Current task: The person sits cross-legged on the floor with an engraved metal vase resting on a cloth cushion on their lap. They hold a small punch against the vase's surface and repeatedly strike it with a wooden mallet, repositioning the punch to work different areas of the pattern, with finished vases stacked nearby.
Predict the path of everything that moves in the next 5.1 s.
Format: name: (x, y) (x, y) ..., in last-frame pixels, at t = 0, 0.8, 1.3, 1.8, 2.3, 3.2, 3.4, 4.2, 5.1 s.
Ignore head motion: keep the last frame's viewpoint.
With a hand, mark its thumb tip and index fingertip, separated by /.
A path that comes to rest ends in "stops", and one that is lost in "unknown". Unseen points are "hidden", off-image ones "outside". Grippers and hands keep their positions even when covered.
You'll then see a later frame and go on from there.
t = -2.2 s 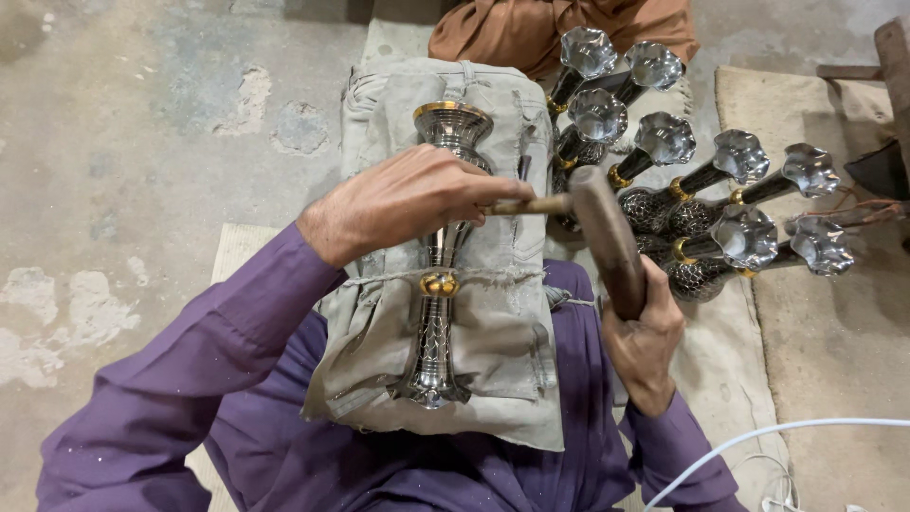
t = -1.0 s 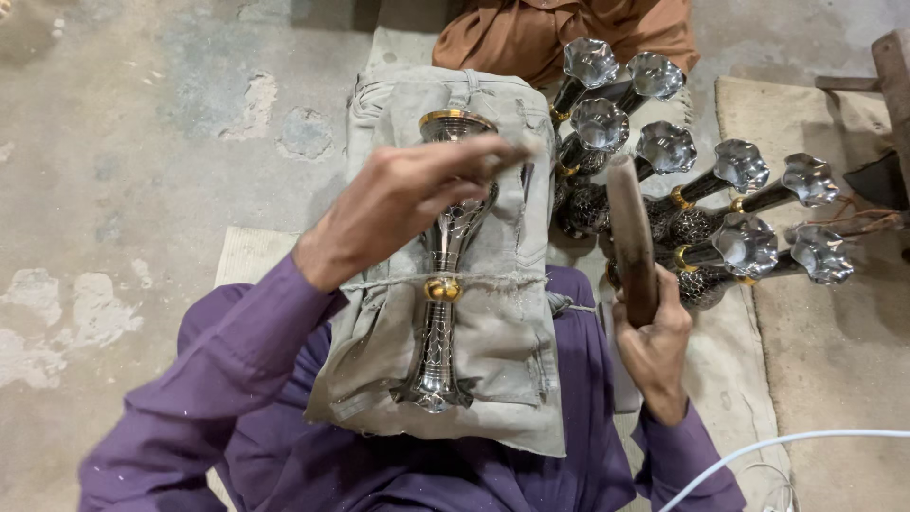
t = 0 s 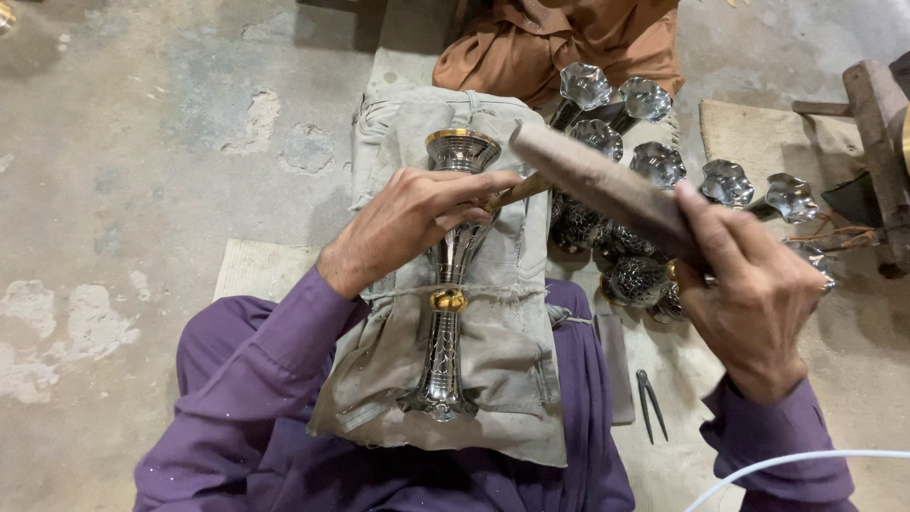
long wooden mallet: (647, 210) (648, 173) (661, 176) (672, 202) (647, 350) (621, 441) (609, 429) (640, 335) (669, 218)
small engraving punch: (518, 191) (455, 185) (468, 183) (472, 191) (236, 306) (197, 307) (241, 274) (465, 168) (524, 195)
left hand: (485, 220)/(519, 177) (467, 210)/(448, 161) (468, 210)/(460, 159) (470, 224)/(459, 174) (266, 321)/(233, 285) (230, 322)/(197, 275) (267, 297)/(246, 248) (461, 210)/(466, 155) (487, 221)/(532, 178)
right hand: (686, 244)/(706, 186) (674, 194)/(665, 117) (698, 195)/(657, 136) (674, 205)/(643, 152) (617, 366)/(631, 322) (600, 427)/(603, 423) (585, 413)/(581, 403) (567, 345)/(577, 344) (641, 287)/(677, 218)

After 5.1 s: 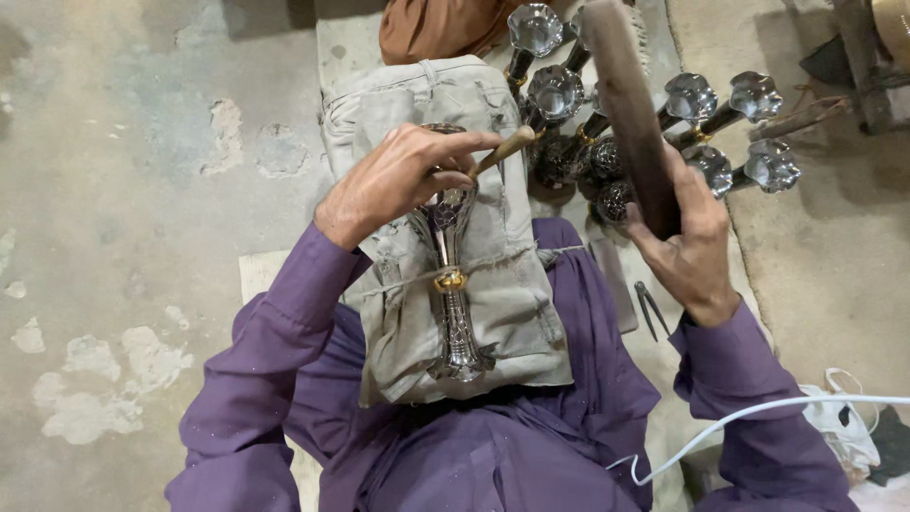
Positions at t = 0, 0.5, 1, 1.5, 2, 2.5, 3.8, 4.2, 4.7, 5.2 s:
long wooden mallet: (640, 142) (612, 119) (610, 117) (586, 84) (611, 100) (588, 194) (707, 119) (619, 87) (622, 50) (576, 93)
small engraving punch: (499, 154) (473, 135) (447, 161) (431, 154) (456, 137) (512, 172) (492, 143) (467, 130) (446, 142) (433, 165)
left hand: (470, 185)/(502, 136) (469, 175)/(466, 119) (459, 181)/(429, 140) (454, 174)/(417, 134) (463, 171)/(444, 119) (474, 191)/(516, 158) (471, 178)/(484, 124) (466, 171)/(455, 113) (460, 174)/(433, 128) (457, 183)/(414, 147)
right hand: (624, 212)/(646, 143) (645, 155)/(638, 72) (629, 135)/(571, 59) (618, 91)/(551, 32) (661, 131)/(611, 62) (601, 233)/(617, 177) (662, 176)/(683, 133) (686, 127)/(637, 60) (646, 72)/(592, 8) (625, 91)/(534, 43)

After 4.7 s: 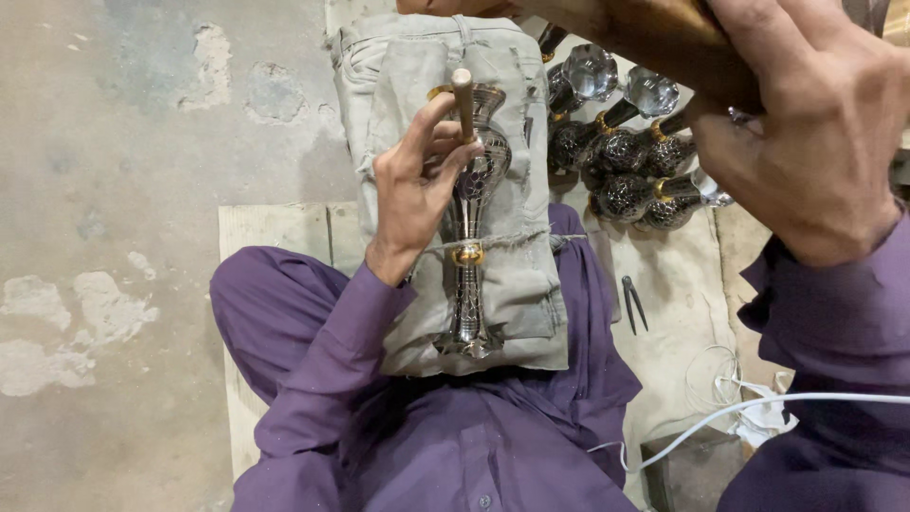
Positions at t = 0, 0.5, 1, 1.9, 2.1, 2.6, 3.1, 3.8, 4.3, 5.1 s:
long wooden mallet: (682, 36) (631, 75) (624, 89) (536, 39) (589, 49) (655, 72) (590, 167) (608, 197) (639, 141) (582, 77)
small engraving punch: (465, 110) (447, 132) (431, 140) (425, 140) (422, 138) (444, 140) (514, 137) (524, 172) (507, 135) (433, 123)
left hand: (474, 146)/(455, 93) (469, 155)/(431, 110) (463, 157)/(418, 125) (458, 157)/(406, 122) (457, 155)/(401, 120) (462, 154)/(416, 109) (480, 167)/(516, 121) (480, 172)/(525, 149) (482, 164)/(508, 114) (456, 157)/(426, 108)
right hand: (697, 64)/outside (678, 80)/(602, 12) (634, 72)/(557, 32) (624, 64)/outside (663, 39)/outside (625, 59)/(575, 14) (606, 209)/(610, 144) (621, 217)/(649, 184) (667, 172)/(688, 118) (642, 110)/(578, 5)

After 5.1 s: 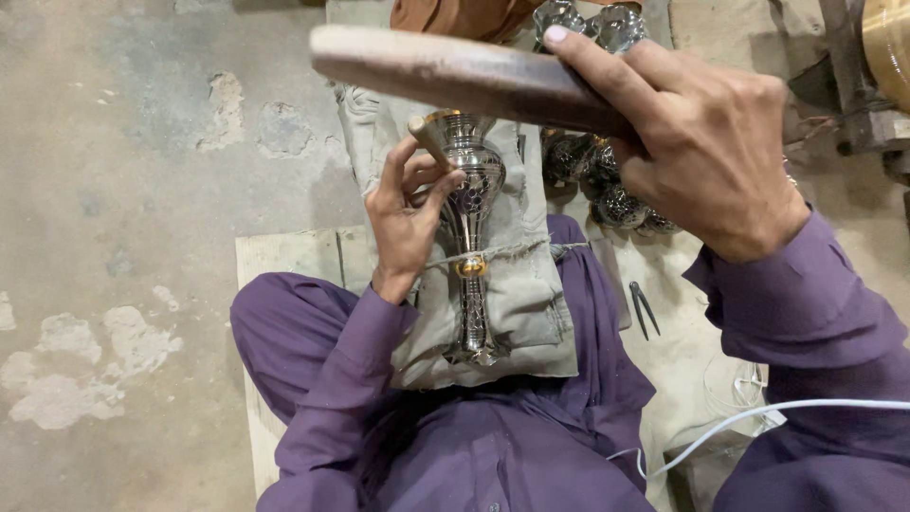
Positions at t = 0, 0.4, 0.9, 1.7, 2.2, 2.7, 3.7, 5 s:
long wooden mallet: (569, 94) (603, 112) (580, 194) (604, 201) (611, 229) (654, 240) (630, 171) (622, 142)
small engraving punch: (434, 146) (445, 157) (521, 165) (525, 186) (522, 203) (523, 198) (496, 170) (468, 169)
left hand: (457, 177)/(427, 133) (466, 173)/(441, 127) (492, 194)/(526, 146) (487, 189)/(523, 170) (482, 189)/(531, 187) (481, 189)/(530, 178) (474, 191)/(494, 154) (463, 188)/(461, 155)
right hand: (629, 120)/(558, 31) (647, 129)/(569, 63) (609, 233)/(609, 187) (613, 231)/(634, 218) (610, 237)/(623, 223) (617, 227)/(637, 217) (665, 205)/(679, 149) (679, 153)/(651, 89)

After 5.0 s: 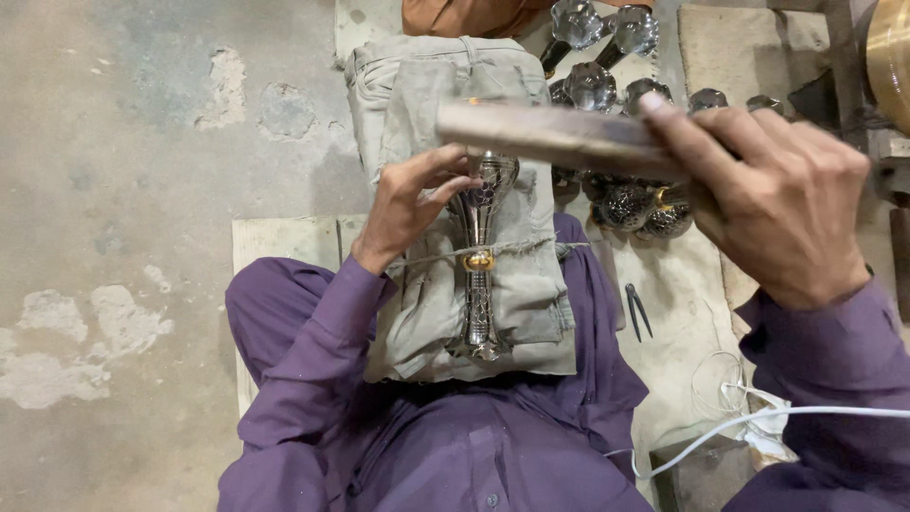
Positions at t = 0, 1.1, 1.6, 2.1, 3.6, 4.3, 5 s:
long wooden mallet: (633, 146) (632, 141) (652, 165) (629, 199) (648, 169) (630, 143) (566, 118)
small engraving punch: (473, 164) (485, 151) (507, 170) (511, 182) (483, 170) (478, 171) (445, 169)
left hand: (467, 183)/(468, 149) (477, 182)/(477, 136) (484, 191)/(508, 155) (489, 196)/(521, 170) (471, 191)/(479, 152) (473, 191)/(476, 157) (463, 188)/(440, 152)
right hand: (687, 161)/(667, 95) (689, 167)/(642, 101) (661, 184)/(678, 138) (653, 199)/(674, 167) (687, 185)/(687, 138) (674, 161)/(646, 107) (618, 124)/(544, 68)

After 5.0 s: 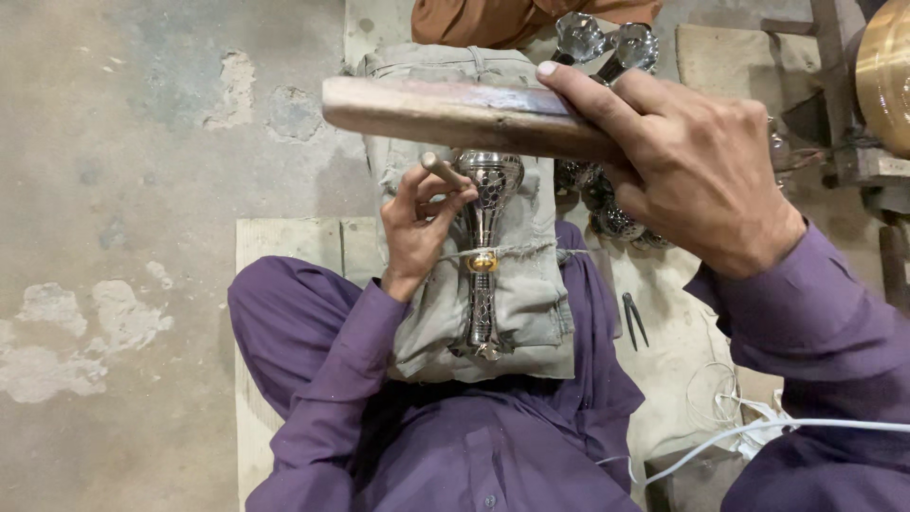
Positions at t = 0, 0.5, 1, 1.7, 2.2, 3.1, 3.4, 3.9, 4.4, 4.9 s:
long wooden mallet: (569, 125) (630, 134) (651, 131) (639, 181) (657, 224) (608, 143) (574, 124) (568, 107) (612, 118) (609, 125)
small engraving punch: (448, 174) (472, 169) (484, 171) (507, 188) (517, 203) (468, 184) (457, 178) (437, 175) (458, 170) (470, 171)
left hand: (465, 193)/(443, 157) (476, 191)/(465, 142) (477, 195)/(478, 155) (483, 204)/(510, 175) (485, 204)/(516, 187) (472, 199)/(465, 157) (468, 198)/(454, 159) (462, 198)/(429, 163) (470, 195)/(450, 151) (474, 197)/(462, 150)
right hand: (618, 133)/(549, 77) (675, 165)/(636, 88) (672, 186)/(676, 110) (667, 190)/(663, 148) (646, 204)/(663, 175) (628, 151)/(571, 96) (609, 130)/(538, 79) (565, 109)/(502, 64) (635, 130)/(576, 82) (643, 162)/(613, 92)

